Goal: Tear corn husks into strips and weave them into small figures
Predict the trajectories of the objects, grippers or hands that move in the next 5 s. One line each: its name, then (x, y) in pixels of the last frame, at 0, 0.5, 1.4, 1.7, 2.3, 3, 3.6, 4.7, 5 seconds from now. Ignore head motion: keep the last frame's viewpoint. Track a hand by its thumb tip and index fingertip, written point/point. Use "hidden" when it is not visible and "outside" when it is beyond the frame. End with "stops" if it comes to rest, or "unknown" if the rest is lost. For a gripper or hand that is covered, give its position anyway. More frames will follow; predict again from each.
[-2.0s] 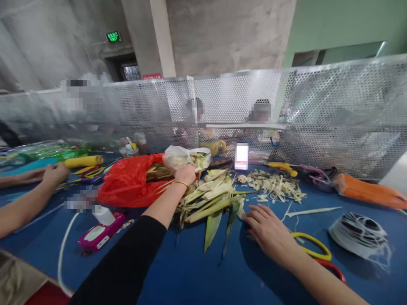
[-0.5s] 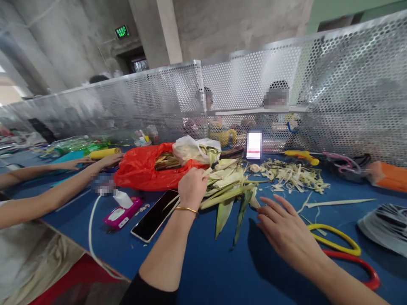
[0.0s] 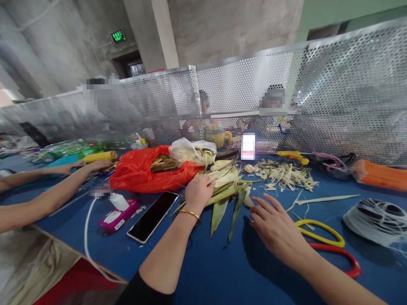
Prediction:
pale green corn husk: (223, 166) (223, 166) (303, 138) (306, 168) (270, 197) (273, 225) (276, 248) (282, 262) (284, 264)
narrow corn husk strip: (209, 180) (203, 173) (198, 168) (194, 167) (245, 188) (247, 189) (265, 201) (269, 204) (268, 203)
left hand: (211, 182)/(210, 185) (207, 170)/(208, 173) (203, 170)/(206, 174) (201, 167)/(201, 164) (270, 184)/(258, 193) (273, 195)/(262, 202) (290, 207)/(285, 212) (296, 215)/(289, 217) (292, 213)/(288, 216)
right hand: (252, 219)/(251, 222) (249, 189)/(246, 180) (295, 135)/(293, 139) (300, 168)/(301, 172) (290, 212)/(298, 223) (291, 208)/(288, 212) (288, 212)/(291, 216) (285, 214)/(290, 215) (284, 213)/(289, 216)

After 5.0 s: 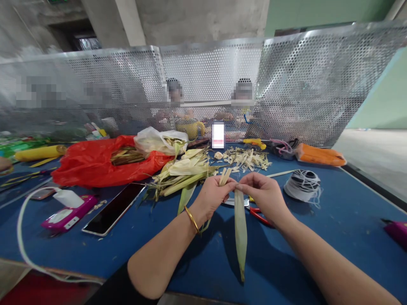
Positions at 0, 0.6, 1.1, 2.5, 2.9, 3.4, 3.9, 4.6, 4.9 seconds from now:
pale green corn husk: (240, 227) (237, 224) (236, 210) (233, 196) (269, 177) (248, 187) (240, 193) (239, 193) (228, 183)
narrow corn husk strip: (225, 178) (225, 178) (221, 176) (220, 176) (206, 174) (218, 171) (219, 177) (221, 177) (213, 173)
left hand: (242, 183)/(239, 187) (237, 181)/(236, 187) (233, 178)/(232, 183) (233, 176)/(229, 184) (218, 168)/(217, 176) (231, 168)/(229, 178) (241, 181)/(235, 187) (240, 177)/(232, 185) (229, 172)/(222, 177)
right hand: (236, 184)/(240, 187) (237, 182)/(240, 186) (236, 182)/(239, 184) (236, 186)/(237, 191) (264, 181)/(264, 184) (242, 178)/(249, 185) (235, 186)/(243, 192) (242, 179)/(246, 185) (244, 180)/(249, 186)

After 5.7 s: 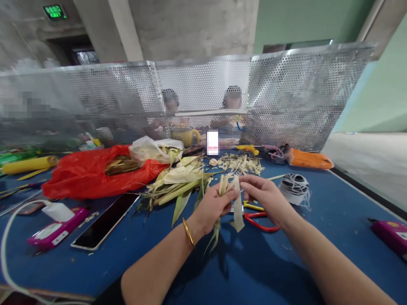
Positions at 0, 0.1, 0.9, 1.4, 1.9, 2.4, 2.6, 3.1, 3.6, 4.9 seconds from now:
pale green corn husk: (236, 202) (239, 206) (235, 208) (233, 213) (232, 213) (228, 216) (228, 219) (227, 221) (228, 219) (238, 180)
narrow corn husk strip: (223, 186) (226, 188) (228, 188) (231, 190) hidden hidden hidden hidden hidden hidden
left hand: (243, 190)/(236, 196) (246, 194)/(241, 198) (243, 189)/(245, 205) (243, 190)/(245, 207) (238, 187)/(244, 206) (239, 190)/(246, 210) (239, 189)/(251, 214) (241, 192)/(248, 216) (247, 204)/(243, 214) (237, 190)/(235, 202)
right hand: (241, 182)/(237, 181) (239, 186)/(237, 184) (239, 188)/(237, 185) (239, 186)/(240, 188) (239, 187)/(241, 193) (239, 190)/(240, 188) (239, 191)/(242, 193) (239, 194)/(238, 195) (243, 188)/(245, 189) (252, 170)/(243, 176)

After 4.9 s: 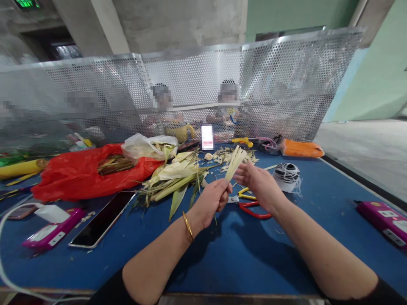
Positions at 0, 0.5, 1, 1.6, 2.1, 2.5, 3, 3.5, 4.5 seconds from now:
pale green corn husk: (231, 171) (259, 166) hidden hidden (227, 189) (227, 187) (230, 190) (230, 183) (208, 195)
left hand: (231, 180)/(230, 192) (245, 199)/(244, 214) (235, 195)/(246, 181) (236, 194)/(227, 201) (219, 188)/(212, 201) (218, 181)/(217, 189) (229, 188)/(232, 197) (223, 183)/(227, 193) (217, 177)/(220, 181)
right hand: (245, 160)/(236, 167) (255, 159)/(251, 165) (239, 199)/(236, 202) (234, 195)/(238, 201) (237, 188)/(244, 198) (238, 186)/(244, 194) (233, 189)/(237, 195) (254, 163)/(251, 163) (251, 183)/(251, 180)

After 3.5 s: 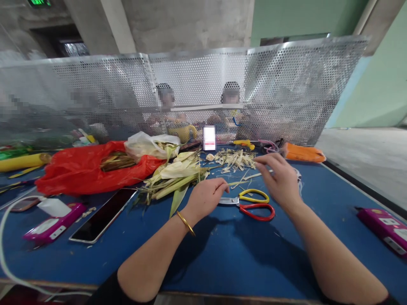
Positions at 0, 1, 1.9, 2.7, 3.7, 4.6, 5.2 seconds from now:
pale green corn husk: (231, 185) (209, 196) (211, 204) (216, 220) (209, 201) stops
red and yellow scissors: (247, 203) (247, 203) (247, 203) (247, 203) (247, 203) (300, 235) (277, 212)
left hand: (225, 184)/(228, 195) (218, 177)/(221, 182) (222, 182)/(225, 187) (236, 198)/(233, 205) (218, 183)/(219, 186) stops
right hand: (256, 165)/(252, 165) (252, 185)/(252, 183) (264, 181)/(264, 186) (226, 230)/(228, 234) (254, 197)/(257, 192) (293, 220)/(280, 219) (270, 209)/(270, 209)

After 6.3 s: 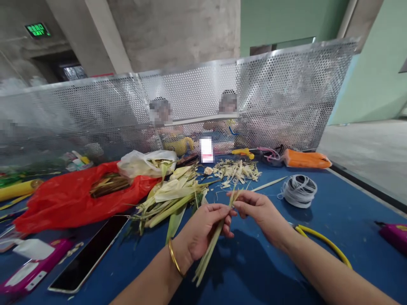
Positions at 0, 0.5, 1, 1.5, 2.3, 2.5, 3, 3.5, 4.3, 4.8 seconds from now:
pale green corn husk: (216, 235) (212, 233) (212, 229) (213, 232) (231, 225) (230, 215) (229, 226) (216, 204) (238, 222) (190, 225)
piece of thin gray string: (231, 204) (232, 204) (235, 204) (235, 205) (236, 205) (236, 203) (231, 207) (223, 211) (236, 206) (226, 212)
left hand: (233, 209)/(235, 215) (227, 206)/(231, 210) (224, 204)/(229, 202) (232, 209)/(232, 215) (233, 224)/(236, 229) (234, 215)/(238, 219) (229, 224)/(231, 232) (218, 202)/(224, 206) (236, 222)/(240, 229) (224, 213)/(227, 220)
right hand: (232, 204)/(230, 205) (228, 207)/(232, 212) (237, 197)/(243, 205) (237, 197)/(243, 206) (242, 205)/(243, 211) (237, 201)/(245, 208) (236, 214)/(238, 221) (228, 220)/(225, 226) (240, 201)/(245, 206) (229, 217)/(233, 226)

